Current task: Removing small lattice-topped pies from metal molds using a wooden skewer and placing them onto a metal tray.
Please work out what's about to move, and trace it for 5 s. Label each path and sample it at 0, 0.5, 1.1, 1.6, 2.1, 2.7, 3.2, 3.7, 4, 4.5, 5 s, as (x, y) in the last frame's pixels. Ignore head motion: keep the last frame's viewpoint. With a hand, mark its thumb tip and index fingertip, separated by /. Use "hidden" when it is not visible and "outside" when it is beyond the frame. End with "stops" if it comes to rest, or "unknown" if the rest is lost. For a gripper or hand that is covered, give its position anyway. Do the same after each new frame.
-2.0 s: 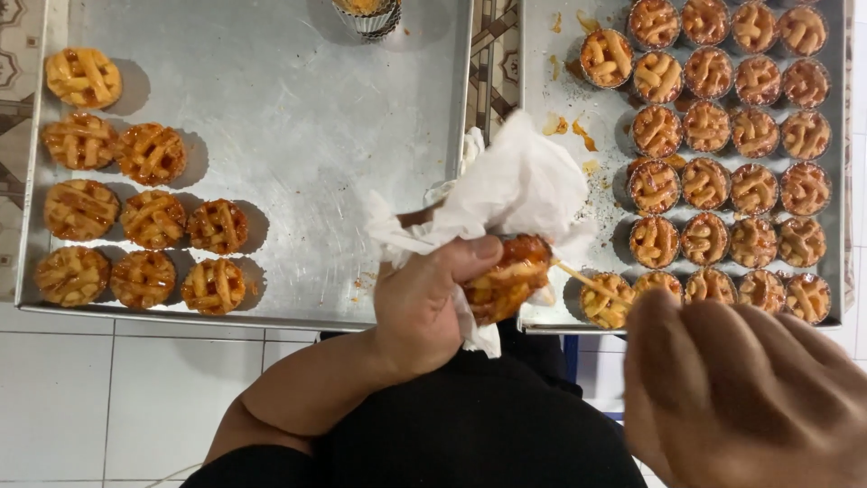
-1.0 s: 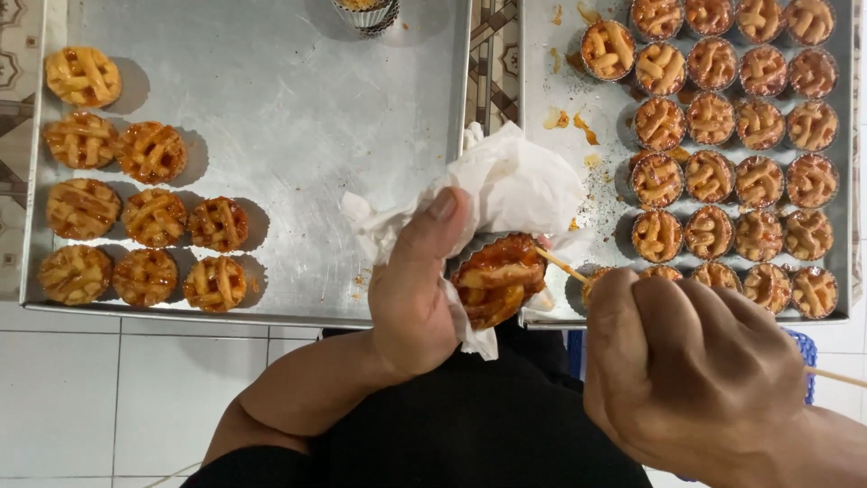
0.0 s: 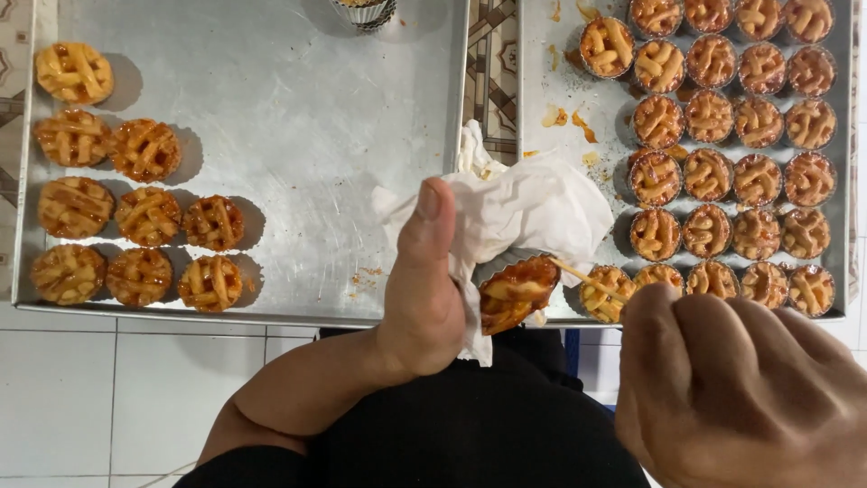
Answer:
small lattice-topped pie: (518, 293) (512, 280) (541, 307) (546, 326) (550, 333) (553, 341) (531, 288) (488, 249) (476, 255) (472, 264) (500, 230)
fluted metal pie mold: (511, 277) (505, 265) (535, 298) (546, 308) (552, 314) (556, 322) (526, 270) (483, 242) (471, 247) (467, 257) (496, 231)
white paper tissue: (522, 217) (517, 207) (560, 243) (570, 256) (577, 262) (581, 272) (550, 216) (463, 177) (448, 180) (436, 199) (455, 214)
wooden skewer: (604, 289) (625, 293) (598, 290) (593, 308) (604, 317) (609, 327) (665, 302) (589, 332) (568, 330) (587, 308) (628, 299)
left hand: (464, 251)/(442, 201) (474, 244)/(460, 186) (512, 247)/(570, 244) (531, 221)/(530, 257) (533, 289)/(545, 228) (545, 292)/(567, 246) (515, 264)/(530, 224) (453, 229)/(514, 179) (443, 241)/(506, 188) (435, 266)/(495, 198) (420, 186)/(486, 158)
right hand: (651, 311)/(647, 304) (651, 317)/(667, 308) (623, 298)/(629, 285) (607, 326)/(617, 306) (618, 337)/(630, 319) (614, 336)/(635, 329) (671, 344)/(699, 293) (602, 322)/(622, 358) (580, 328)/(591, 327) (537, 303)/(542, 307) (598, 266)/(597, 306)

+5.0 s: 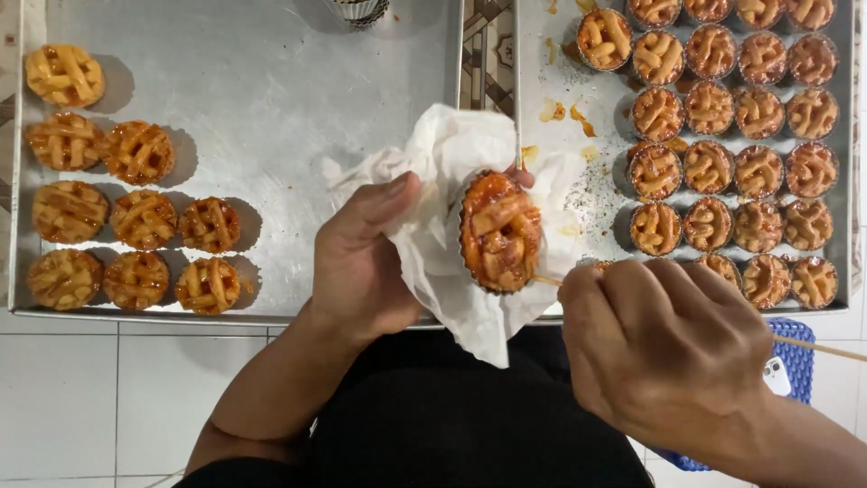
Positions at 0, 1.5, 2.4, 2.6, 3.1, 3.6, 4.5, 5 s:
small lattice-topped pie: (500, 232) (497, 218) (494, 256) (489, 281) (481, 299) (491, 304) (500, 318) (509, 332)
fluted metal pie mold: (496, 233) (494, 223) (492, 255) (489, 275) (479, 287) (491, 294) (497, 306) (508, 320)
white paper tissue: (454, 217) (471, 206) (448, 220) (439, 234) (462, 241) (436, 248) (453, 260) (466, 261)
wooden skewer: (630, 301) (543, 328) (622, 242) (636, 227) (603, 309) (638, 322) (639, 318) (633, 323)
left hand: (418, 189)/(485, 159) (445, 168)/(513, 156) (442, 226)/(496, 211) (495, 258)/(505, 227) (440, 266)/(435, 209) (492, 251)/(504, 275) (514, 267)/(543, 269) (509, 315)/(520, 280)
right hand: (599, 267)/(599, 308) (487, 298)/(487, 293) (566, 212)/(546, 217) (653, 246)/(649, 253) (658, 312)/(640, 340) (584, 301)/(586, 313) (575, 298)/(582, 297) (582, 318)/(600, 323)

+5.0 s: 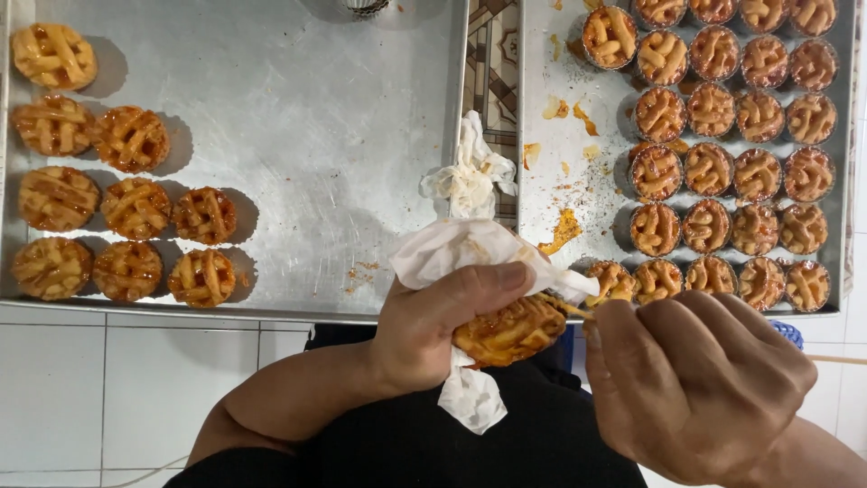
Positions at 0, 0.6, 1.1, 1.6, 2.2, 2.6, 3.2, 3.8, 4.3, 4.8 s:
small lattice-topped pie: (511, 331) (516, 351) (512, 322) (509, 295) (507, 313) (494, 259) (463, 249) (459, 256) (480, 267) (482, 266)
fluted metal pie mold: (509, 319) (509, 315) (508, 312) (509, 286) (511, 303) (491, 254) (460, 242) (455, 249) (477, 262) (479, 262)
white paper tissue: (467, 258) (467, 279) (464, 259) (468, 233) (482, 247) (498, 247) (478, 235) (472, 244) (489, 253) (492, 254)
wooden skewer: (637, 323) (608, 334) (630, 327) (640, 307) (690, 289) (642, 369) (566, 366) (576, 335) (611, 349) (607, 327)
left hand: (511, 313)/(523, 278) (534, 303)/(552, 297) (519, 271)/(538, 260) (518, 307)/(511, 244) (529, 256)/(560, 268) (475, 203)/(527, 191) (414, 191)/(487, 152) (413, 231)/(438, 199) (439, 211)/(491, 193) (434, 213)/(497, 190)
right hand: (585, 317)/(603, 322) (607, 325)/(619, 334) (599, 313)/(612, 343) (607, 287)/(631, 335) (584, 273)/(619, 308) (558, 374)/(581, 307) (483, 407)/(501, 355) (578, 328)/(593, 337) (535, 325)/(533, 321) (531, 319)/(536, 324)

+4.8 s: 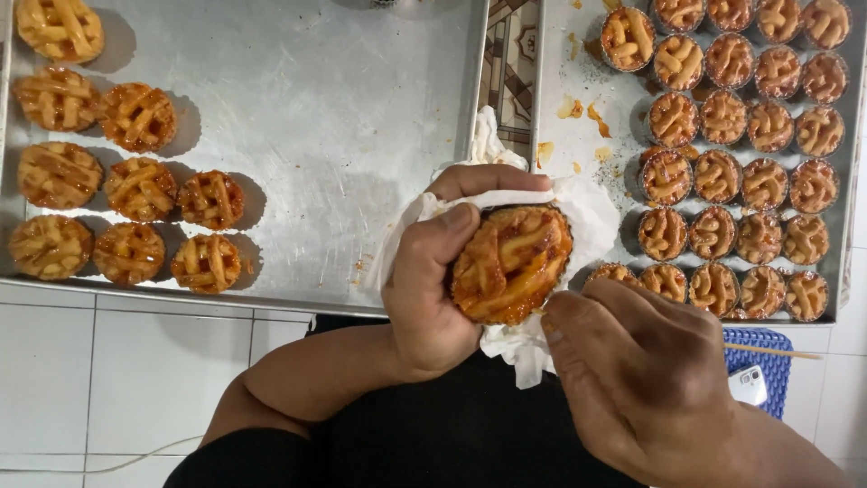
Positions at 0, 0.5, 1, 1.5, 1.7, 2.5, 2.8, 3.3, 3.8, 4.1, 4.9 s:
small lattice-topped pie: (511, 263) (494, 251) (486, 253) (488, 258) (491, 254) (472, 264) (471, 268) (461, 267) (456, 271) stops
fluted metal pie mold: (508, 259) (490, 244) (483, 246) (487, 253) (491, 250) (469, 261) (467, 265) (457, 265) (452, 268) stops
white paper tissue: (522, 251) (517, 245) (498, 246) (499, 239) (520, 245) (511, 244) (508, 246) (496, 244) (489, 242) stops
wooden skewer: (637, 329) (581, 339) (555, 341) (610, 343) (614, 327) (563, 355) (554, 354) (556, 351) (533, 351) (534, 344) (602, 357)
left hand: (466, 207)/(528, 186) (453, 190)/(519, 167) (449, 191)/(507, 176) (447, 210)/(497, 185) (453, 212)/(520, 192) (443, 196)/(492, 210) (440, 201)/(485, 219) (426, 223)/(438, 236) (419, 232)/(466, 228) (409, 232)/(449, 238) (414, 237)/(478, 206)
right hand: (558, 319)/(562, 324) (590, 348)/(616, 356) (578, 326)/(577, 359) (538, 317)/(550, 320) (557, 302)/(559, 314) (567, 373)/(589, 367) (568, 357)/(586, 363) (563, 367)/(587, 365) (539, 358)/(555, 357) (542, 354)/(557, 348) (510, 319)/(524, 322)

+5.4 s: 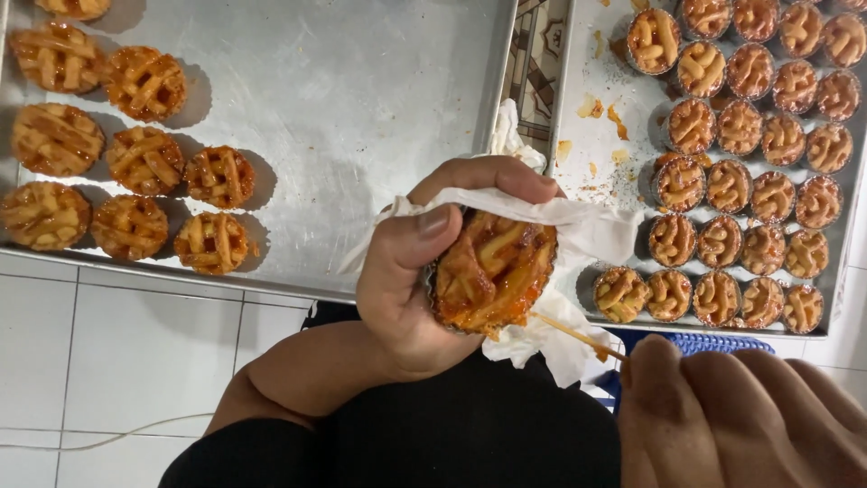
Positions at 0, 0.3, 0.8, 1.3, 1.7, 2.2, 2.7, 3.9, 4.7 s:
small lattice-topped pie: (494, 271) (498, 271) (508, 263) (528, 286) (510, 264) (521, 271) (531, 280) (568, 308) (622, 312)
fluted metal pie mold: (489, 268) (492, 267) (503, 260) (524, 282) (507, 261) (518, 267) (527, 276) (563, 280) (594, 273)
white paper tissue: (549, 244) (555, 246) (557, 246) (573, 264) (565, 251) (573, 255) (578, 261) (560, 260) (579, 276)
wooden skewer: (603, 348) (604, 345) (603, 337) (596, 325) (636, 324) (621, 319) (597, 303) (616, 362) (687, 331)
left hand: (449, 218)/(530, 193) (456, 220)/(534, 197) (471, 206)/(544, 214) (495, 221)/(567, 223) (482, 202)/(531, 224) (499, 209)/(563, 236) (513, 222)/(584, 245) (572, 302)/(552, 194) (555, 247)/(604, 182)
right hand: (617, 377)/(646, 364) (614, 378)/(640, 363) (619, 357)/(640, 349) (628, 325)/(632, 344) (653, 353)/(677, 332) (641, 332)/(660, 334) (655, 310)/(647, 357) (644, 311)/(625, 281) (688, 328)/(689, 308)

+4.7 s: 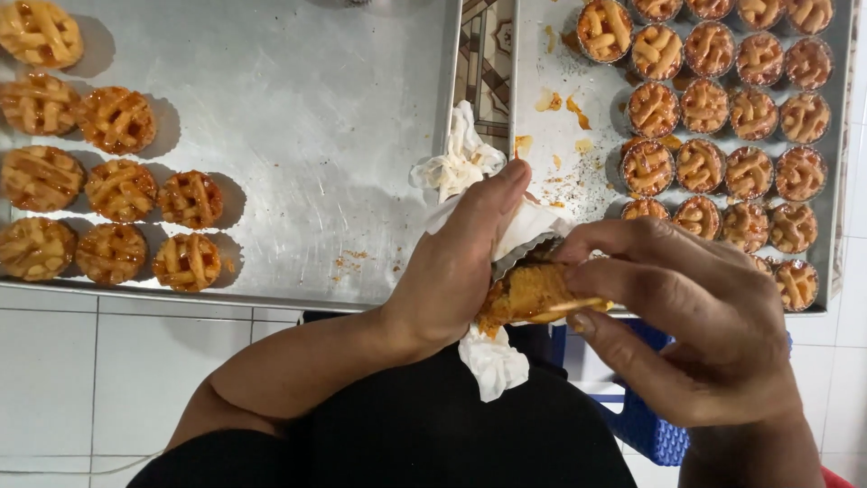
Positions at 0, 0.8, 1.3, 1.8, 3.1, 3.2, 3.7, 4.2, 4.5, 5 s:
small lattice-topped pie: (538, 294) (557, 291) (564, 298) (576, 273) (307, 141) (297, 143) (315, 211) (377, 195) (383, 197) (304, 137)
fluted metal pie mold: (526, 260) (537, 262) (547, 262) (531, 254) (106, 243) (114, 242) (198, 238) (255, 245) (291, 247) (308, 321)
white paper tissue: (512, 264) (517, 265) (526, 259) (512, 248) (143, 229) (151, 228) (222, 238) (278, 250) (308, 259) (310, 336)
wooden skewer: (576, 305) (599, 276) (602, 296) (675, 263) (328, 87) (316, 83) (311, 125) (385, 130) (396, 147) (326, 99)
left hand: (490, 238)/(522, 170) (510, 243)/(540, 174) (525, 234)/(556, 178) (481, 235)/(534, 169) outside/(21, 194) (8, 210)/(30, 195) (120, 185)/(151, 189) (213, 207)/(232, 177) (224, 189)/(269, 177) (286, 273)/(323, 269)
right hand: (577, 302)/(576, 282) (587, 302)/(602, 291) (577, 308)/(599, 345) (619, 287)/(594, 235) (336, 136)/(297, 135) (324, 137)/(291, 139) (347, 201)/(285, 195) (416, 189)/(340, 173) (421, 196)/(344, 184) (322, 137)/(301, 122)

